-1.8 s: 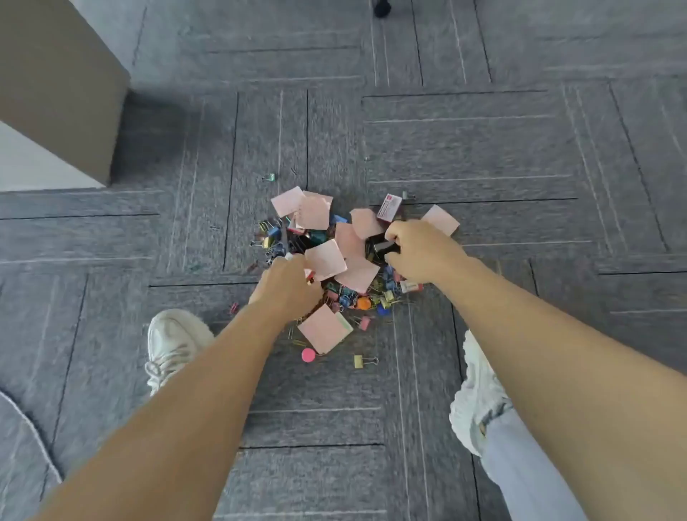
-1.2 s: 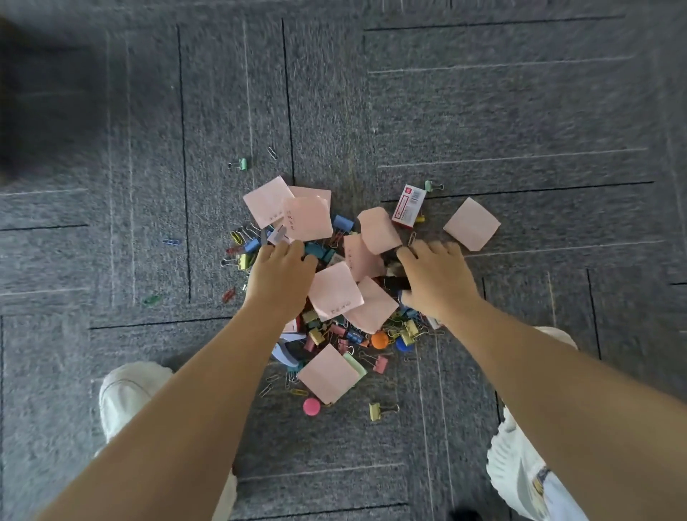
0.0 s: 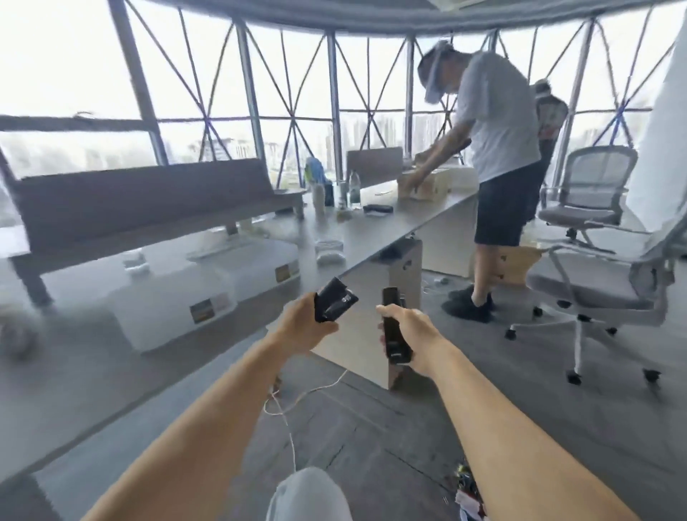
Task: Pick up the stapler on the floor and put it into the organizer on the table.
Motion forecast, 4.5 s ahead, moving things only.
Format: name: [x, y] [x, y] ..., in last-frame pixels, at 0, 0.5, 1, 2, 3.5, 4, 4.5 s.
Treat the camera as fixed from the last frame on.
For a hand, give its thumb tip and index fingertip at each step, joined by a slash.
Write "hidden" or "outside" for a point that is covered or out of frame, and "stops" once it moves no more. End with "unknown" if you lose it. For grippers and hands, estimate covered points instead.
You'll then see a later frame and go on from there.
black stapler: [335, 301] [180, 314] [160, 259] [152, 301] [144, 299] stops
black stapler: [395, 325] [250, 297] [226, 246] [193, 244] [176, 297] [154, 303] [150, 303]
left hand: [334, 325]/[321, 306] [173, 333]/[168, 322] [158, 269]/[146, 270] [141, 303]/[143, 286] [132, 296]/[118, 287] [128, 301]/[115, 286] [134, 312]/[114, 288]
right hand: [374, 310]/[380, 319] [227, 304]/[242, 302] [215, 248]/[223, 248] [181, 254]/[188, 249] [175, 285]/[193, 291] [167, 311]/[168, 299] [167, 305]/[158, 286]

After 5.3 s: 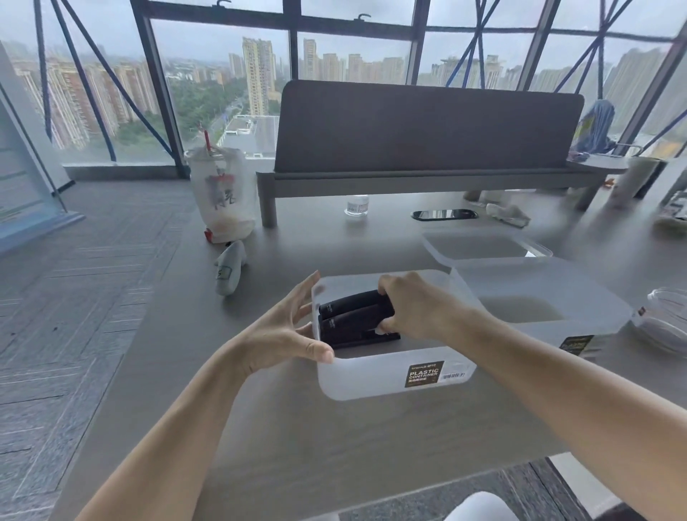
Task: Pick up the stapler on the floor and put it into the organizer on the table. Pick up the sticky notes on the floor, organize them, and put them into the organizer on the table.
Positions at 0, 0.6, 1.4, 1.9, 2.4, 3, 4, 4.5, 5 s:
black stapler: [360, 323] [397, 471] hidden hidden hidden hidden hidden hidden hidden
left hand: [339, 366]/[325, 276] outside outside outside outside outside outside outside outside
right hand: [378, 326]/[385, 297] outside unknown

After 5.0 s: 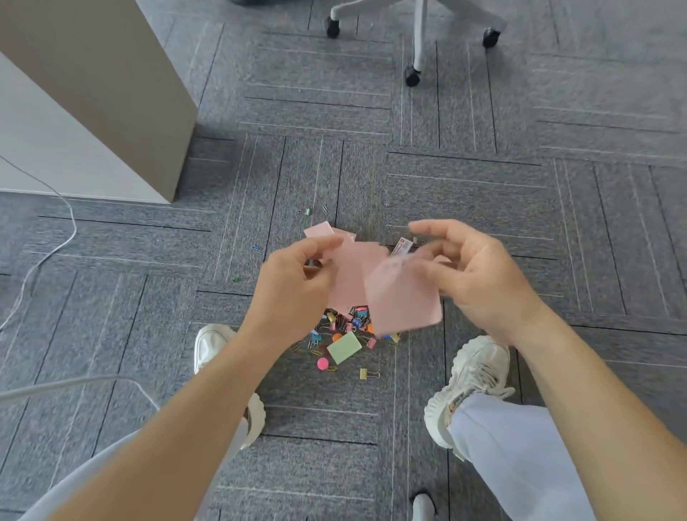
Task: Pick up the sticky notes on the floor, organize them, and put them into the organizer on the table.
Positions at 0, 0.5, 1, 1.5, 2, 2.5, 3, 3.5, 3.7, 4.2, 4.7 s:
pink sticky note: [350, 275] [355, 297] [383, 307] [382, 306] [381, 311] [372, 312] [370, 316] [330, 288] [292, 302] [300, 292] [337, 261]
pink sticky note: [403, 293] [395, 307] [395, 302] [396, 305] [395, 312] [384, 311] [377, 317] hidden hidden hidden hidden
pink sticky note: [340, 298] [340, 298] [340, 298] [340, 298] [340, 298] [340, 298] [340, 298] [340, 298] [340, 298] [339, 305] [361, 279]
left hand: [331, 257]/[345, 240] [357, 282]/[360, 259] [367, 300]/[381, 248] [376, 292]/[373, 285] [374, 292]/[379, 294] [375, 290]/[383, 292] [368, 292]/[367, 297] [330, 266]/[323, 275] [285, 289]/[283, 286] [292, 284]/[290, 283] [328, 255]/[331, 248]
right hand: [410, 262]/[407, 232] [384, 272]/[396, 261] [377, 269]/[381, 268] [382, 266]/[385, 268] [380, 271]/[381, 270] [374, 279]/[377, 276] [369, 276]/[379, 278] [341, 249]/[347, 244] [373, 272]/[374, 281] [354, 300]/[350, 295] [367, 269]/[361, 259]

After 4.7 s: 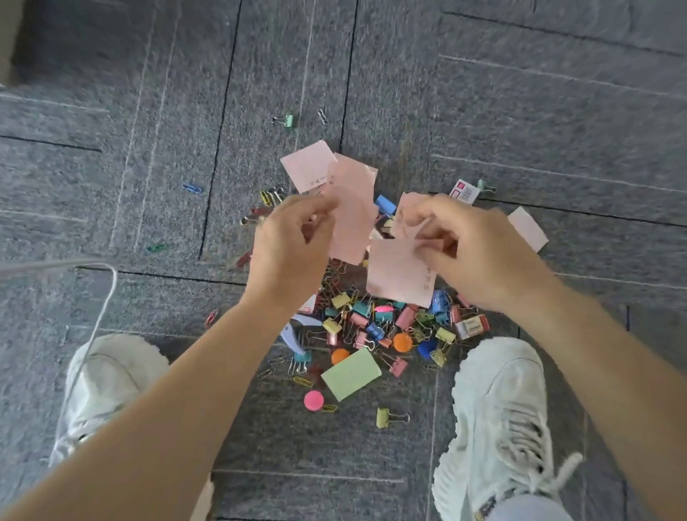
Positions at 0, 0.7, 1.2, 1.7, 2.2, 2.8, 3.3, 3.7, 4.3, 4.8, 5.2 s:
pink sticky note: [349, 228] [427, 250] [436, 281] [443, 259] [428, 254] [353, 229] [374, 209] [404, 220] [425, 231] [377, 223] [351, 210]
pink sticky note: [401, 271] [485, 265] [478, 269] [453, 254] [431, 252] hidden hidden hidden hidden hidden hidden
pink sticky note: [412, 209] [412, 209] [412, 209] [412, 209] [412, 209] [417, 223] [434, 215] [453, 194] [434, 237] hidden hidden
left hand: [330, 213]/[336, 197] [418, 221]/[419, 221] [450, 249]/[442, 244] [423, 237]/[432, 229] [407, 253]/[405, 239] [333, 221]/[338, 213] [350, 195]/[360, 183] [394, 197]/[394, 195] [419, 221]/[417, 209] [356, 216]/[357, 194] [330, 197]/[337, 185]
right hand: [414, 247]/[402, 226] [472, 245]/[476, 235] [457, 251]/[472, 234] [446, 224]/[455, 229] [443, 209]/[445, 216] [423, 220]/[410, 206] [454, 219]/[454, 217] [470, 200]/[481, 198] [450, 214]/[434, 205] [413, 226]/[415, 204] [427, 225]/[426, 224]

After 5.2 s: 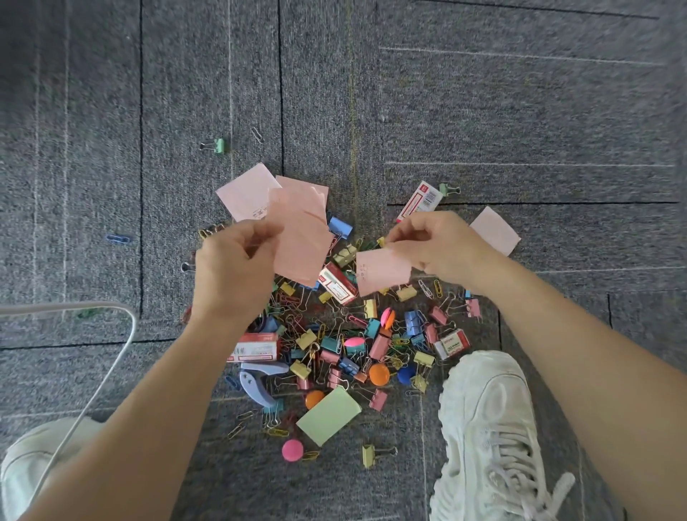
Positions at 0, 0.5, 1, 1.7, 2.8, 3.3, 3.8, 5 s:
pink sticky note: [299, 246] [300, 253] [230, 250] [236, 255] [265, 217] [241, 224] [199, 233] [421, 259]
pink sticky note: [383, 270] [321, 257] hidden hidden hidden hidden hidden hidden
pink sticky note: [297, 202] [297, 202] [293, 219] [245, 252] hidden hidden hidden hidden
pink sticky note: [247, 192] [247, 192] [247, 192] [247, 192] [294, 195] [248, 213] hidden hidden
pink sticky note: hidden hidden hidden hidden hidden [294, 192] [297, 210] hidden
pink sticky note: [495, 232] [495, 232] [495, 232] [495, 232] [495, 232] [495, 232] [495, 232] [483, 241]
left hand: [273, 236]/[279, 220] [293, 251]/[293, 241] [200, 242]/[184, 224] [223, 253]/[215, 237] [266, 212]/[254, 202] [224, 210]/[214, 199] [182, 224]/[156, 199] [412, 245]/[421, 253]
right hand: [388, 248]/[386, 248] [326, 228]/[336, 226] [294, 202]/[299, 203] [237, 229]/[248, 229] [292, 227]/[293, 240] [280, 232]/[282, 243] [304, 212]/[309, 190] [457, 230]/[464, 216]

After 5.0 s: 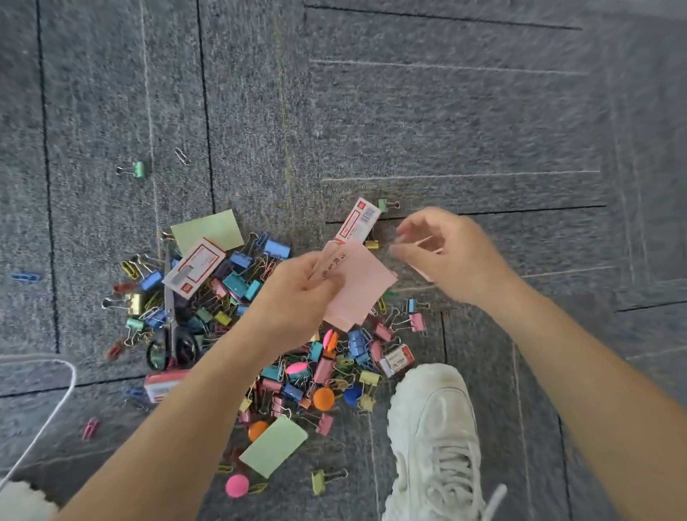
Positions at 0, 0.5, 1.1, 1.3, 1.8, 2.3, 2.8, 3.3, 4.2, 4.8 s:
pink sticky note: [352, 284] [333, 262] [331, 255] [328, 250] [307, 250] [290, 251] [287, 272] [190, 254] [193, 239] [201, 236]
pink sticky note: [422, 256] [417, 252] [359, 241] [338, 239] hidden hidden hidden hidden hidden hidden
green sticky note: [207, 233] [207, 233] [207, 233] [207, 233] [207, 233] [207, 233] [207, 233] [207, 233] [242, 239] [248, 246]
left hand: [343, 270]/[352, 277] [330, 256]/[336, 249] [320, 243]/[335, 240] [304, 237]/[325, 235] [292, 251]/[296, 264] [260, 248]/[268, 236] [262, 263]/[270, 243] [182, 262]/[179, 252] [230, 260]/[228, 213] [235, 249]/[227, 224]
right hand: [389, 251]/[395, 236] [438, 249]/[438, 243] [383, 245]/[383, 212] [361, 239]/[367, 245] [323, 255]/[325, 232] [315, 240]/[298, 223] [308, 255]/[286, 215] [238, 207]/[230, 186] [257, 252]/[263, 250] [258, 389]/[269, 383]

